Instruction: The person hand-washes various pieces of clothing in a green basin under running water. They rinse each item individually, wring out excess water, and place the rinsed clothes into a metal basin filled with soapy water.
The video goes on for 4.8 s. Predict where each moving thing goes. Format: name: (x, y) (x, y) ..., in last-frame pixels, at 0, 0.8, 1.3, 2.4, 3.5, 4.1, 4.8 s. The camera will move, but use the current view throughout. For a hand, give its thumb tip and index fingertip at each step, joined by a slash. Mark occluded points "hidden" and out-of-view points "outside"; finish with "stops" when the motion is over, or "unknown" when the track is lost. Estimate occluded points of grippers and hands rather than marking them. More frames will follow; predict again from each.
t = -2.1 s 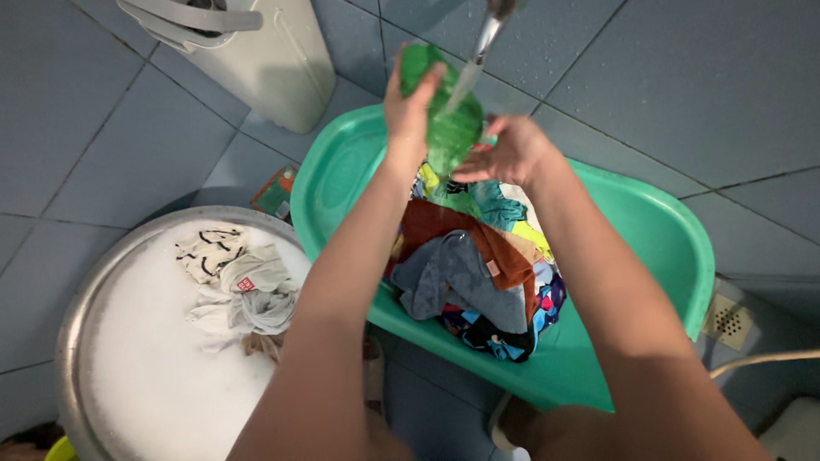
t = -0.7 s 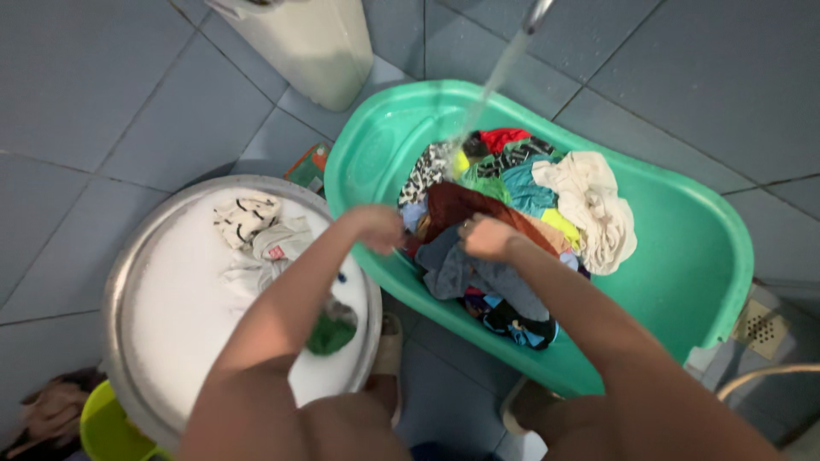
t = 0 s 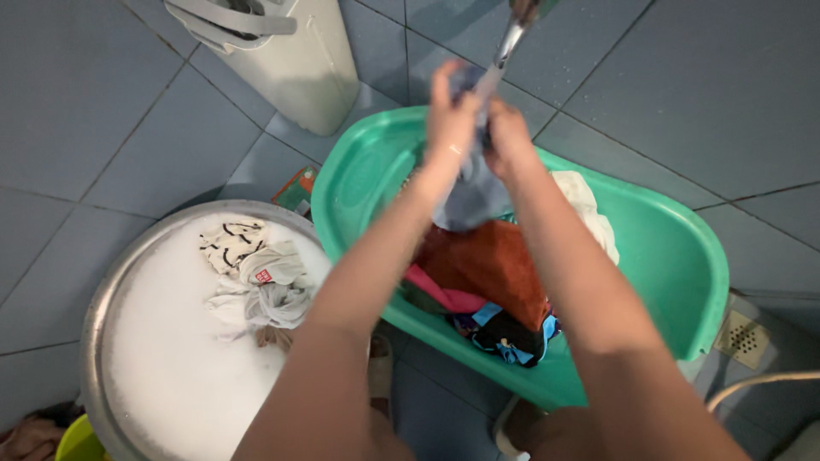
blue-grey cloth: (471, 160) (450, 156) (429, 176) (472, 169) (471, 132) (481, 107) (493, 104)
left hand: (474, 93)/(458, 63) (446, 66)/(443, 84) (498, 92)/(484, 96) (475, 84)/(476, 94) (452, 106)/(457, 125) (427, 117)/(465, 132) (462, 134)/(472, 152)
right hand: (486, 96)/(469, 99) (456, 103)/(466, 105) (493, 106)/(470, 109) (491, 95)/(464, 108) (472, 131)/(468, 106) (507, 102)/(496, 72) (521, 96)/(511, 65)

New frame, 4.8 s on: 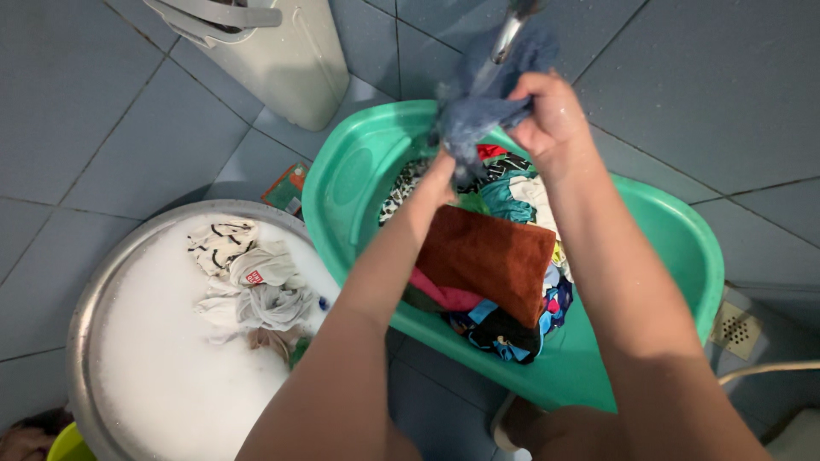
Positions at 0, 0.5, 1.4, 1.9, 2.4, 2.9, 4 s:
blue-grey cloth: (484, 100) (492, 105) (431, 101) (447, 103) (461, 134) (429, 176) (341, 339)
rust-brown cloth: (487, 259) (487, 259) (487, 259) (487, 259) (487, 259) (487, 259) (464, 194)
left hand: (453, 130)/(464, 148) (427, 91)/(425, 88) (408, 73)/(390, 62) (428, 71)/(411, 49) (448, 87)/(455, 102) (430, 136)/(445, 142) (445, 141)/(444, 129)
right hand: (513, 92)/(502, 60) (537, 103)/(538, 70) (451, 132)/(462, 101) (475, 137)/(470, 94) (483, 96)/(473, 94) (429, 155)/(438, 148) (463, 130)/(465, 135)

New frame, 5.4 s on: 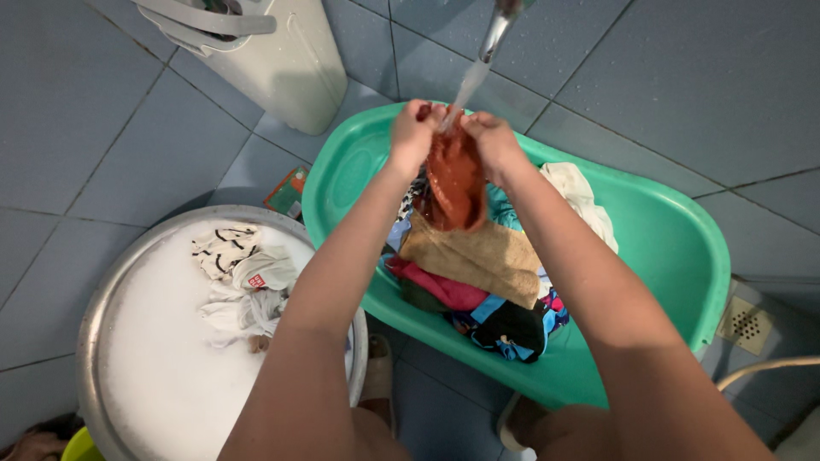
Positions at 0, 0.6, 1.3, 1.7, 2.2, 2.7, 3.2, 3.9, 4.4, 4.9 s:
rust-brown cloth: (455, 177) (453, 183) (445, 167) (455, 132) (457, 183) (449, 132) (459, 166) (472, 119) (474, 138) (449, 112)
left hand: (441, 109)/(436, 110) (453, 117)/(448, 113) (457, 91)/(449, 92) (438, 108)/(447, 113) (480, 100)/(464, 106) (404, 103)/(449, 110) (461, 91)/(461, 103) (444, 111)/(440, 117) (480, 127)/(473, 112) (420, 70)/(417, 62)
right hand: (461, 120)/(457, 124) (451, 123)/(452, 114) (439, 130)/(429, 128) (479, 85)/(455, 97) (473, 115)/(453, 126) (468, 95)/(447, 105) (477, 107)/(450, 123) (504, 77)/(481, 83) (465, 159)/(486, 112) (462, 129)/(475, 108)

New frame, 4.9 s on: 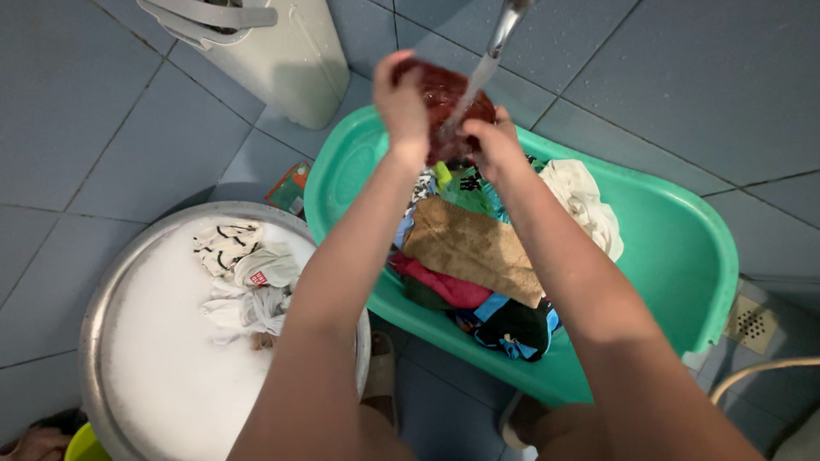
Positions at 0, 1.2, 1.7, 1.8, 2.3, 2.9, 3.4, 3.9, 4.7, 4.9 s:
rust-brown cloth: (448, 109) (473, 171) (265, 355) stops
tan cloth: (471, 248) (471, 248) (468, 251) (467, 251) (465, 218) (465, 214) (465, 183) (452, 175) (450, 190) (455, 188)
left hand: (418, 66)/(415, 57) (480, 119)/(466, 133) (354, 291)/(347, 280) (370, 267)/(370, 262) (447, 149)/(448, 143) (465, 83)/(454, 74) (430, 104)/(436, 115) (424, 65)/(423, 72) (439, 98)/(453, 101) (437, 99)/(445, 108)
right hand: (462, 125)/(475, 104) (471, 121)/(453, 128) (499, 233)/(501, 228) (498, 229)/(497, 228) (443, 133)/(451, 129) (465, 97)/(447, 112) (465, 84)/(458, 77) (450, 122)/(451, 107) (441, 115)/(434, 85) (460, 108)/(455, 92)

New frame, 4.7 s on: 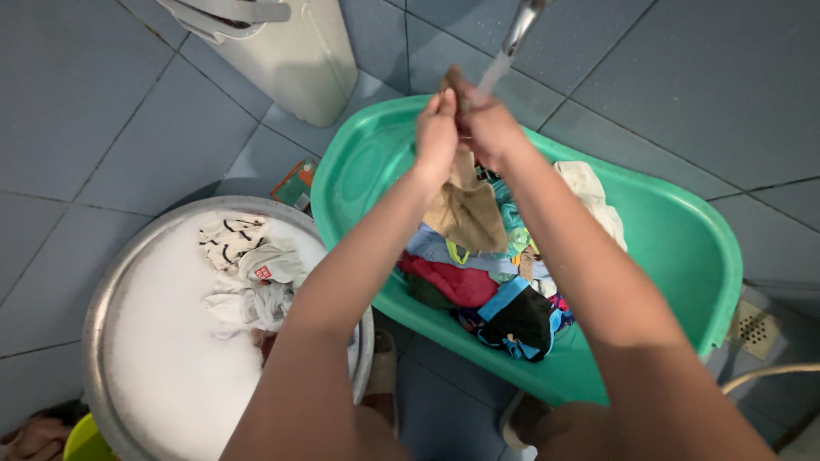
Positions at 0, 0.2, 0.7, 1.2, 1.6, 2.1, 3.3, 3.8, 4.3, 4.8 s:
tan cloth: (464, 186) (468, 184) (416, 123) (462, 142) (455, 125) (461, 91) (464, 79) (468, 134) (333, 261) (289, 286)
neon yellow garment: (547, 242) (547, 242) (547, 242) (547, 242) (547, 242) (547, 242) (547, 242) (547, 242) (547, 242) (497, 244)
left hand: (455, 93)/(468, 97) (453, 94)/(460, 104) (357, 39)/(385, 32) (469, 74)/(474, 61) (455, 56)/(465, 37) (450, 19)/outside (468, 67)/(441, 33) (458, 91)/(466, 93) (360, 256)/(353, 255) (418, 211)/(428, 173)
right hand: (456, 111)/(450, 80) (475, 105)/(470, 89) (484, 72)/(493, 77) (481, 84)/(489, 53) (453, 100)/(458, 101) (457, 136)/(470, 109) (515, 84)/(489, 89) (485, 108)/(485, 112) (439, 242)/(456, 241) (461, 206)/(461, 203)

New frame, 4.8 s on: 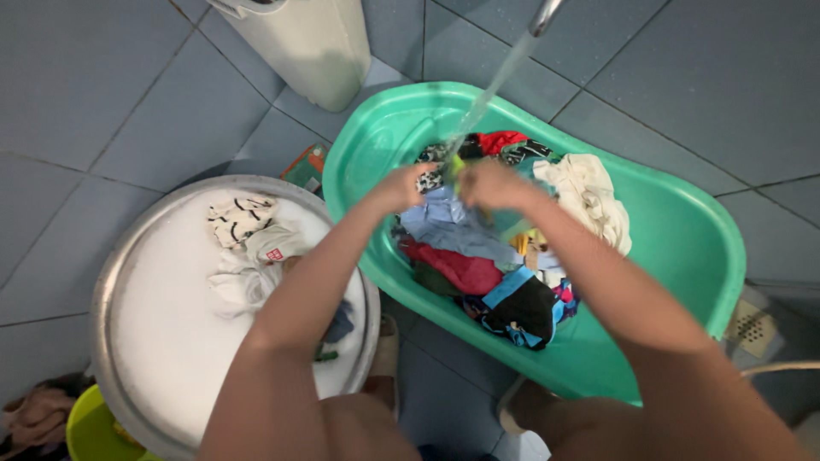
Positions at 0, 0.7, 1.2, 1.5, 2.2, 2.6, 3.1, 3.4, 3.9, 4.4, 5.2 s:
neon yellow garment: (512, 224) (489, 138) (480, 145) (499, 142) (478, 147) (477, 137) (508, 81) (478, 106) (468, 70) (523, 64) (493, 114)
left hand: (424, 203)/(435, 166) (470, 110)/(453, 88) (446, 77)/(459, 82) (456, 106)/(446, 101) (465, 124)/(454, 99) (504, 113)/(490, 69) (524, 48)/(508, 38) (435, 50)/(406, 51) (463, 50)/(440, 35) (539, 79)/(521, 40) (483, 85)/(449, 79)
right hand: (467, 198)/(467, 196) (525, 118)/(575, 76) (490, 127)/(492, 100) (519, 104)/(521, 104) (493, 147)/(504, 135) (473, 156)/(496, 84) (470, 118)/(479, 100) (496, 101)/(513, 75) (500, 114)/(496, 99) (517, 72)/(482, 77) (526, 104)/(510, 96)

